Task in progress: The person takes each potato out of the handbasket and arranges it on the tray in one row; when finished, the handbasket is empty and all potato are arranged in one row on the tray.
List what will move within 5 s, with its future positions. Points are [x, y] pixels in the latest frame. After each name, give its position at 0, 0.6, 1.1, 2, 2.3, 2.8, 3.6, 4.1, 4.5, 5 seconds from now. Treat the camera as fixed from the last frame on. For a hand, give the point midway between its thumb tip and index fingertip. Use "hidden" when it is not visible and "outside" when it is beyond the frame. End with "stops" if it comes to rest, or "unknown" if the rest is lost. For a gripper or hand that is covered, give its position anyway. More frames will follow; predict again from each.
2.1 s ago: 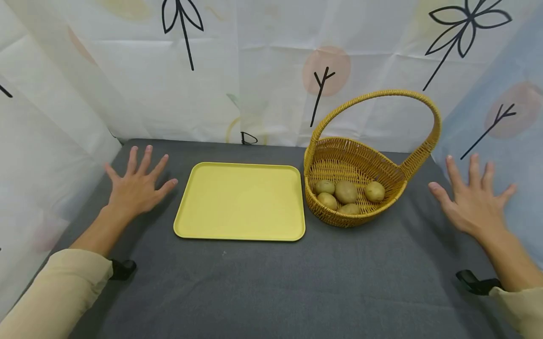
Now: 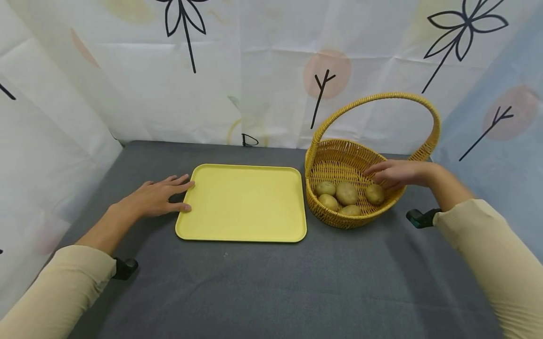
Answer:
round yellow potato: [375, 194] [367, 195] [366, 201] [360, 195] [348, 191] [299, 185] [226, 210] [199, 221] [193, 222] [192, 221]
right hand: [368, 177] [367, 192] [367, 198] [358, 191] [348, 189] [300, 183] [224, 211] [195, 222] [189, 217] [192, 217]

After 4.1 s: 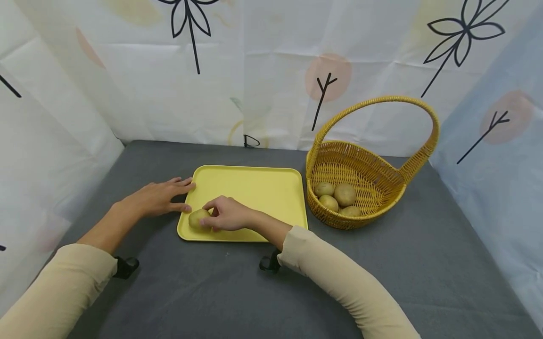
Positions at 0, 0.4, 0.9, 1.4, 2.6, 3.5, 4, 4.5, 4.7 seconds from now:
elongated brownish potato: [350, 212] [350, 212] [350, 212] [350, 212] [350, 212] [349, 211] [352, 208] [355, 193] [346, 191]
right hand: [196, 221] [191, 216] [194, 216] [253, 215] [353, 205] [347, 213] [351, 208] [354, 191] [345, 188]

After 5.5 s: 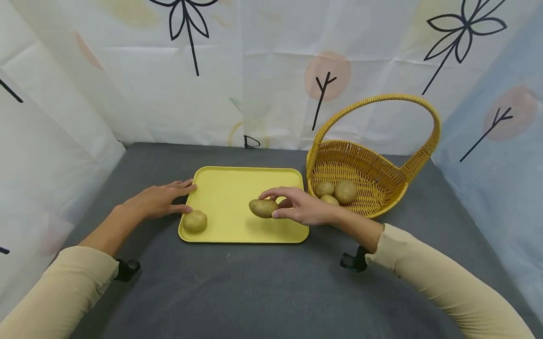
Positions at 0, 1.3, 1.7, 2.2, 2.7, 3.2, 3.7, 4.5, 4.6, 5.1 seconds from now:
elongated brownish potato: [264, 208] [217, 225] stops
right hand: [264, 209] [217, 219] [220, 218] [283, 202] [339, 172] [346, 180] [344, 184] [342, 190] [342, 190] [344, 178]

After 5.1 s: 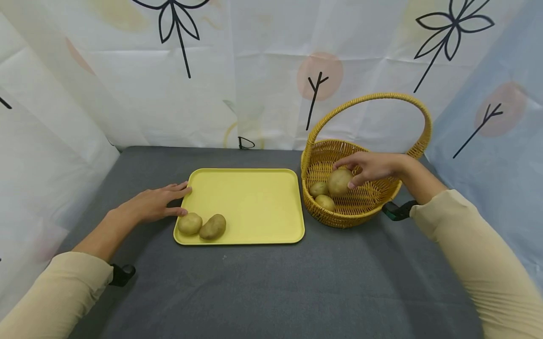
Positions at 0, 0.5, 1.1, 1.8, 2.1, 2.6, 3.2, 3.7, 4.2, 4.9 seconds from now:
large oval potato: [340, 183] [323, 189] [259, 226] [235, 228] stops
right hand: [338, 177] [320, 184] [256, 228] [233, 226] [237, 224] [284, 209] [324, 198] [328, 202] [320, 204] [323, 201]

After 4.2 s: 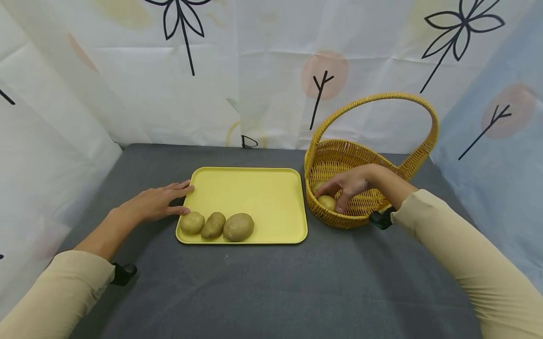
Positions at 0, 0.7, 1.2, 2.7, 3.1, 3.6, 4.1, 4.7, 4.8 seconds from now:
oval yellow potato: [327, 203] [331, 199] [322, 191] [266, 225] stops
right hand: [324, 204] [326, 202] [320, 193] [265, 224] [288, 206] [323, 179] [321, 184] [320, 190] [321, 190]

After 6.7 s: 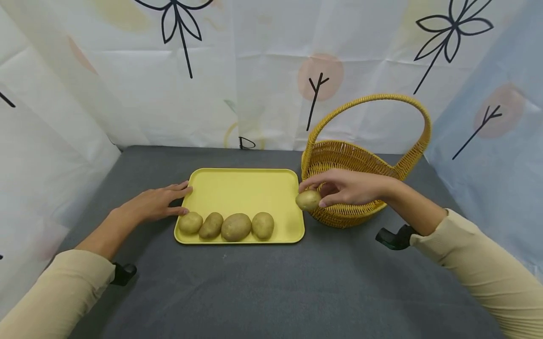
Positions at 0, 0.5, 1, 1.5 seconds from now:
small greenish potato: [308, 200] [287, 229] stops
right hand: [306, 201] [286, 230] stops

